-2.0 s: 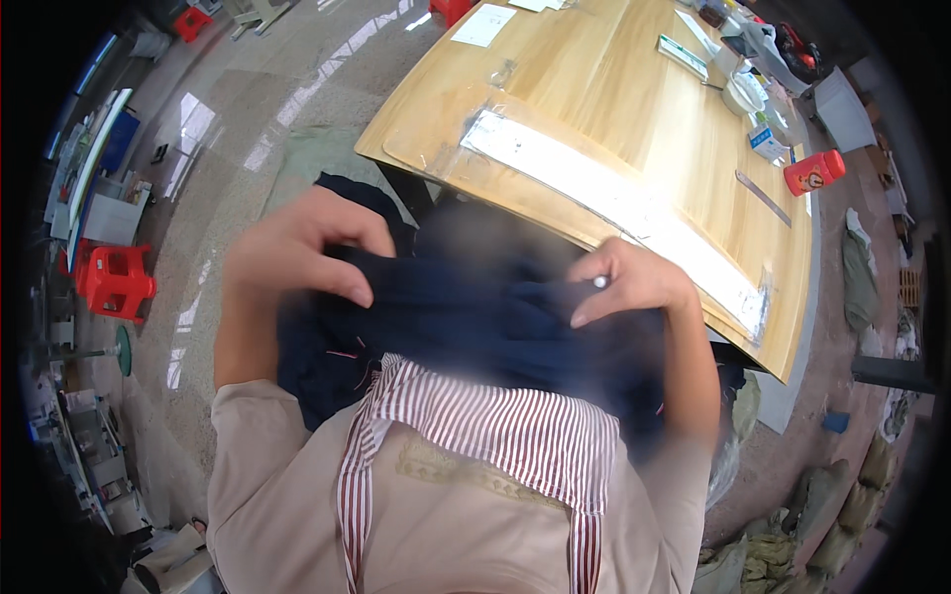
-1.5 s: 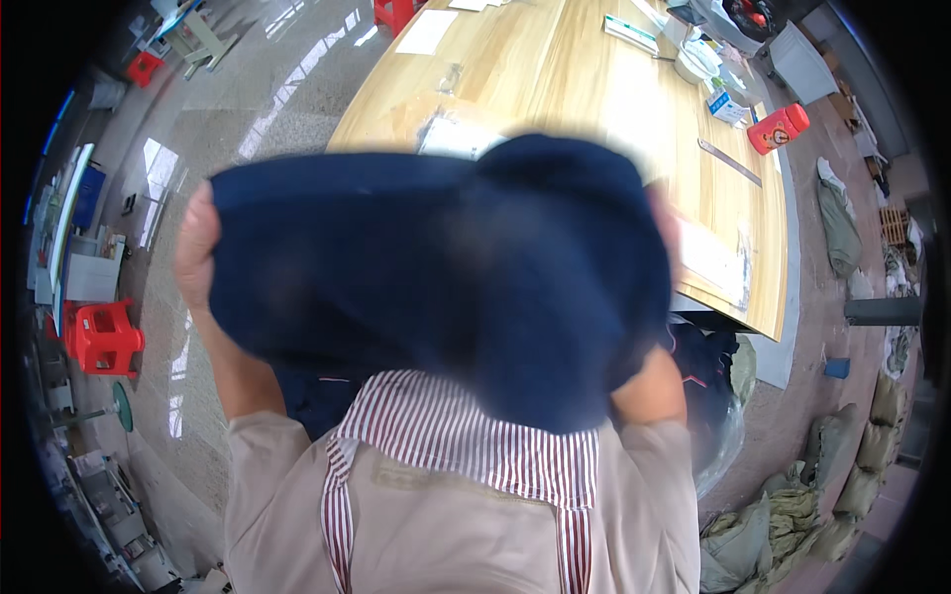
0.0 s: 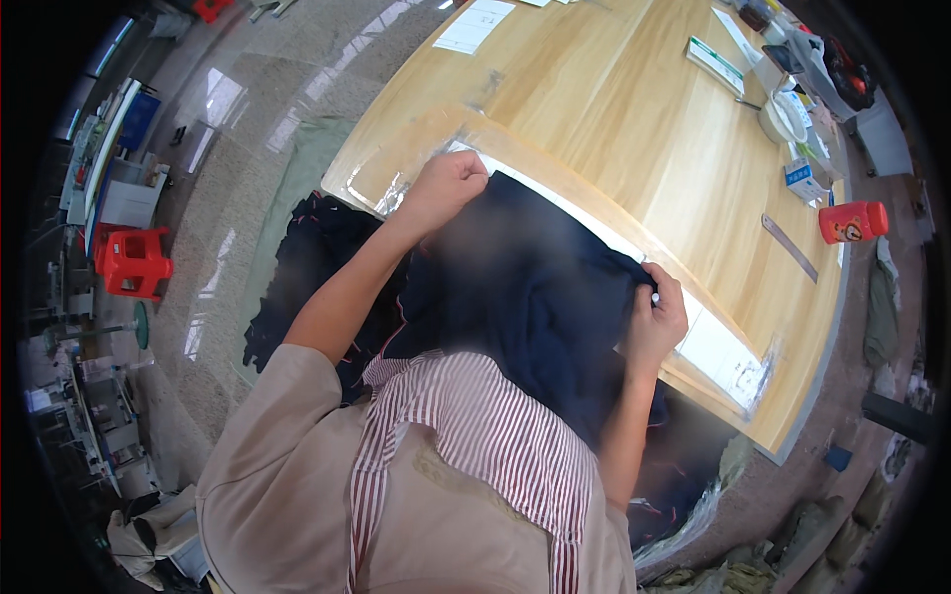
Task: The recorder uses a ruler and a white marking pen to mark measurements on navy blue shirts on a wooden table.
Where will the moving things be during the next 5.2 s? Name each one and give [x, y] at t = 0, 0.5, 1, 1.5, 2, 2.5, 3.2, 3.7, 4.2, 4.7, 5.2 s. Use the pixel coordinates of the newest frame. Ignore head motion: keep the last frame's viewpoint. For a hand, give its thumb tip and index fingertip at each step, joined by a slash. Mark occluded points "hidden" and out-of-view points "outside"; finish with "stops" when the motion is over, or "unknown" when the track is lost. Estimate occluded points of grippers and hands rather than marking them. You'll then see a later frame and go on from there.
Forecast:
navy blue shirt with red trim: [523, 287] [524, 287] [523, 287] [523, 286] [522, 286] [523, 290] [530, 294] [545, 320] [565, 328] [565, 330] [560, 335]
white marking pen: [655, 297] [655, 297] [654, 298] [655, 296] [656, 295] [655, 294] [657, 296] [654, 268] [671, 272] [681, 269] [609, 251]
left hand: [485, 183]/[483, 188] [479, 180]/[485, 184] [481, 179]/[486, 184] [482, 180]/[486, 181] [480, 180]/[480, 182] [483, 176]/[488, 181] [478, 187]/[476, 176] [563, 283]/[583, 248] [586, 300]/[603, 257] stops
right hand: [647, 286]/[650, 265] [648, 285]/[650, 266] [647, 285]/[651, 266] [646, 283]/[650, 266] [646, 284]/[649, 265] [646, 282]/[649, 265] [648, 284]/[651, 267] [647, 261]/[638, 249] [656, 269]/[648, 250] [669, 250]/[654, 237] [601, 258]/[603, 243]

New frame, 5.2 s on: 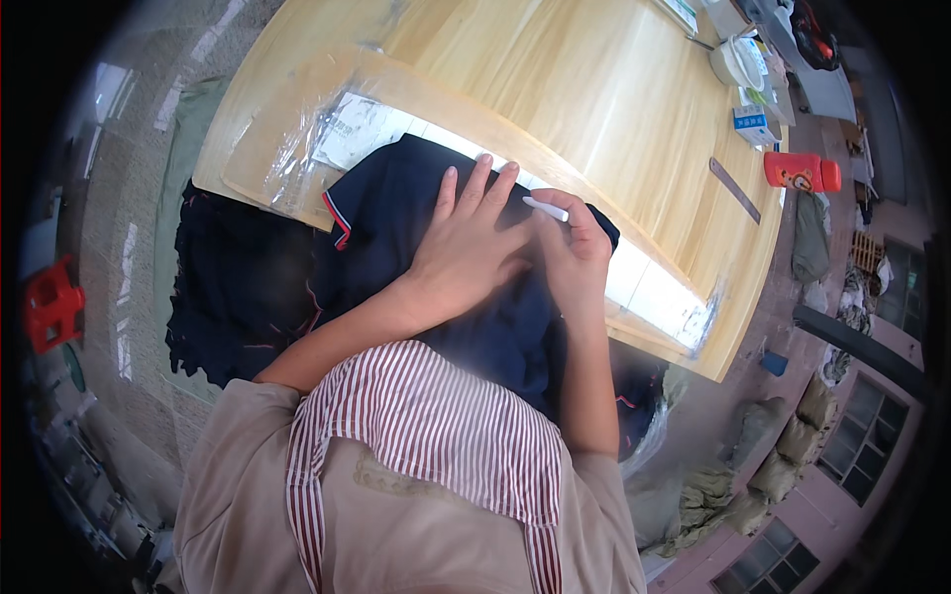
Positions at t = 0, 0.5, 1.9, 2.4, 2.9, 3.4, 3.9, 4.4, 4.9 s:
navy blue shirt with red trim: [498, 307] [493, 309] [472, 280] [465, 398] [558, 399] [726, 153] [612, 197] [595, 173] [595, 170]
white marking pen: [547, 208] [543, 195] [599, 265] [545, 429] [712, 438] hidden [750, 206] [563, 234] [563, 237]
left hand: [518, 261]/[534, 219] [512, 256]/[535, 222] [501, 169]/[510, 158] [510, 339]/[565, 322] [515, 306]/[529, 282] unknown
right hand: [538, 217]/[540, 198] [536, 195]/[544, 194] [595, 259]/[578, 241] [503, 444]/[487, 411] [671, 441]/[670, 432] unknown

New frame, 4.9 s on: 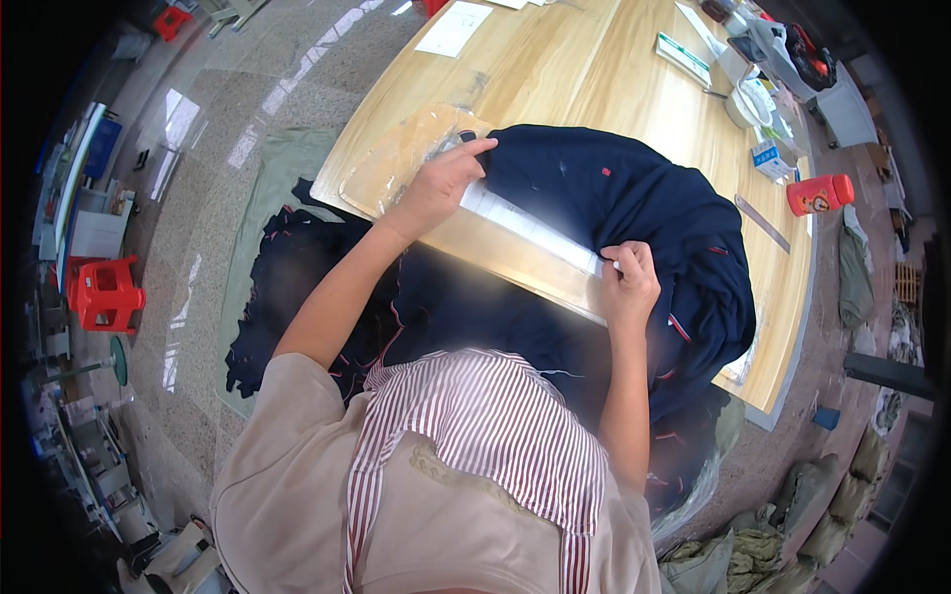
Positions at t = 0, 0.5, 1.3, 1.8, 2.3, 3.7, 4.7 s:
white marking pen: [615, 266] [615, 265] [610, 278] [607, 287] [606, 283] [592, 233] [680, 261]
left hand: [469, 176]/[476, 178] [466, 173]/[477, 173] [572, 280]/[588, 247] [568, 274]/[576, 237] [572, 316]/[593, 248] [571, 314]/[586, 249] [598, 239]/[594, 164]
right hand: [614, 263]/[609, 257] [613, 264]/[608, 257] [614, 272]/[607, 245] [605, 278]/[604, 256] [602, 272]/[603, 255] [586, 233]/[591, 231] [684, 252]/[670, 250]

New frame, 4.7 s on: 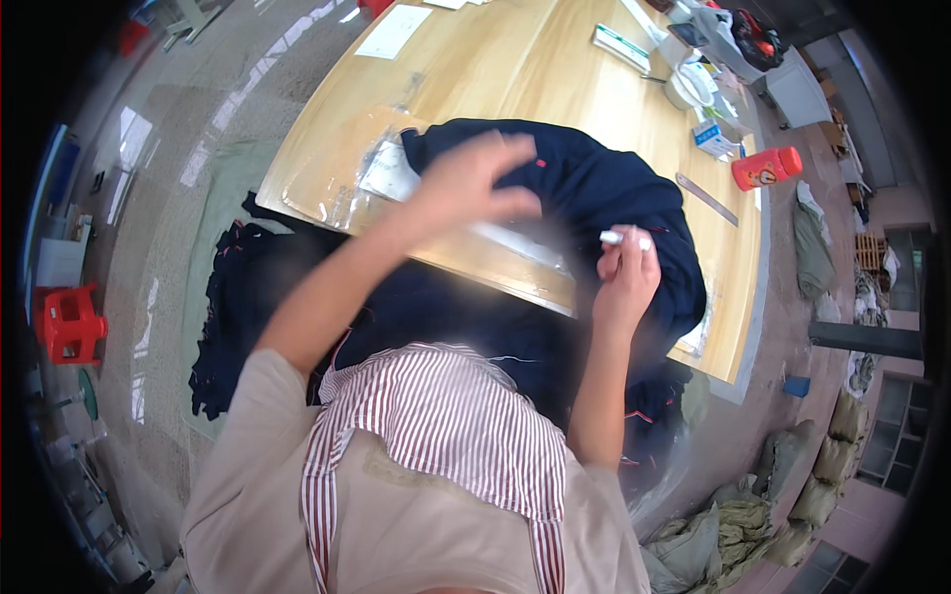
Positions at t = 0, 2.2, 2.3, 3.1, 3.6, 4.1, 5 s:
navy blue shirt with red trim: hidden [575, 360] [578, 356] [586, 349] [592, 344] [638, 380] [464, 349]
white marking pen: [621, 239] [673, 373] [661, 371] hidden hidden [595, 372] [609, 303]
left hand: [535, 222]/[530, 150] [495, 272]/[516, 273] [515, 294]/[526, 294] [585, 346]/[590, 319] [562, 327]/[572, 307] [547, 358]/[564, 339] [330, 232]/[349, 222]
right hand: [624, 230]/[610, 229] [686, 362]/[679, 347] [664, 360]/[664, 347] [512, 362]/[528, 333] [507, 350]/[520, 330] [566, 376]/[588, 361] [676, 364]/[649, 324]

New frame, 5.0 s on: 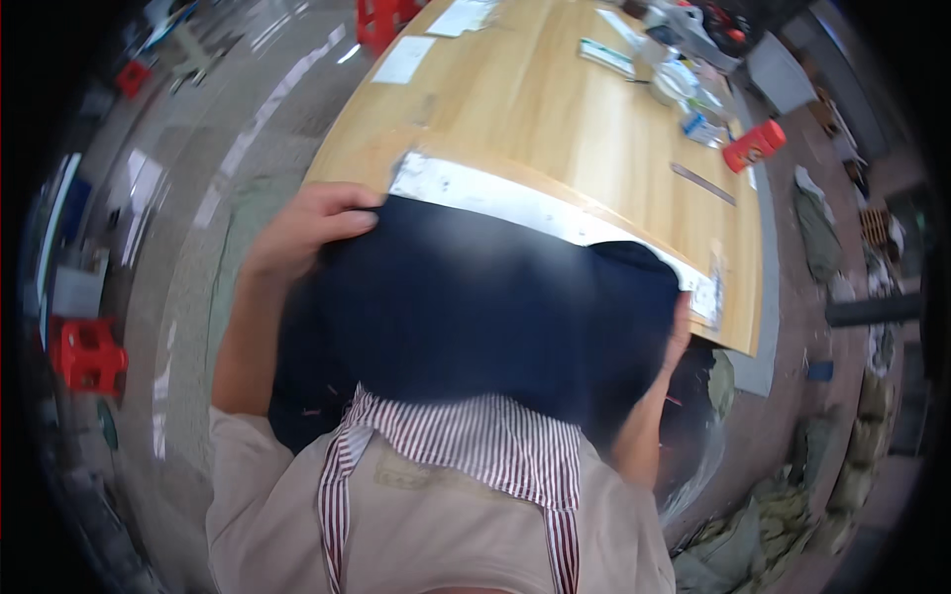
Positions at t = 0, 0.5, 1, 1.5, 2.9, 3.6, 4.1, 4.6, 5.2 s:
navy blue shirt with red trim: [490, 312] [495, 269] [497, 262] [496, 265] [539, 292] [529, 298] [530, 299] [520, 297] [506, 275]
white marking pen: [616, 278] [617, 248] [618, 252] [617, 252] [612, 237] [544, 213] [552, 198] [500, 199] [573, 242]
left hand: [366, 219]/[380, 214] [424, 199]/[426, 199] [433, 188]/[435, 190] [433, 190]/[433, 192] [538, 267]/[539, 223] [538, 264]/[540, 224] [540, 261]/[538, 222] [540, 255]/[532, 215] [516, 184]/[519, 179]
right hand: [685, 306]/[652, 278] [595, 234]/[603, 220] [597, 236]/[604, 222] [595, 235]/[602, 223] [593, 232]/[591, 217] [541, 219]/[538, 211] [545, 201]/[544, 200] [499, 202]/[497, 194] [561, 236]/[548, 225]

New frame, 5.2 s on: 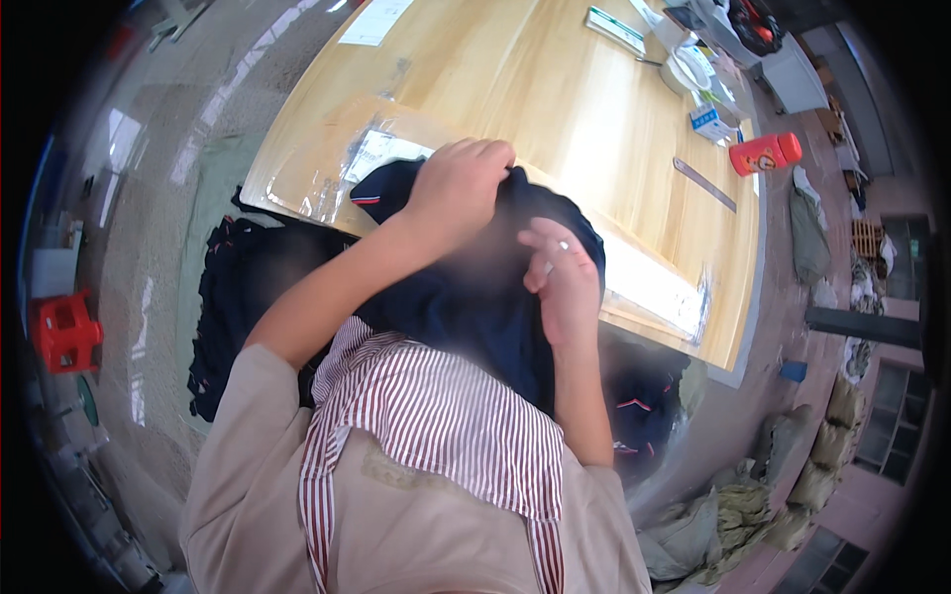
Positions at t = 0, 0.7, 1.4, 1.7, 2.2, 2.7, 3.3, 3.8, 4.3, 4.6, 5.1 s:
navy blue shirt with red trim: [478, 282] [510, 314] [740, 174] [593, 165] [562, 168] [566, 166] [568, 173] [574, 172] [576, 171] [570, 165] [570, 165]
white marking pen: [560, 249] [639, 346] hidden [557, 228] [546, 239] [549, 240] [549, 242] [539, 245] [541, 246] [559, 221] [526, 213]
left hand: [500, 175]/[505, 168] [527, 239]/[547, 236] unknown
right hand: [548, 242]/[534, 224] [610, 341]/[605, 324] unknown

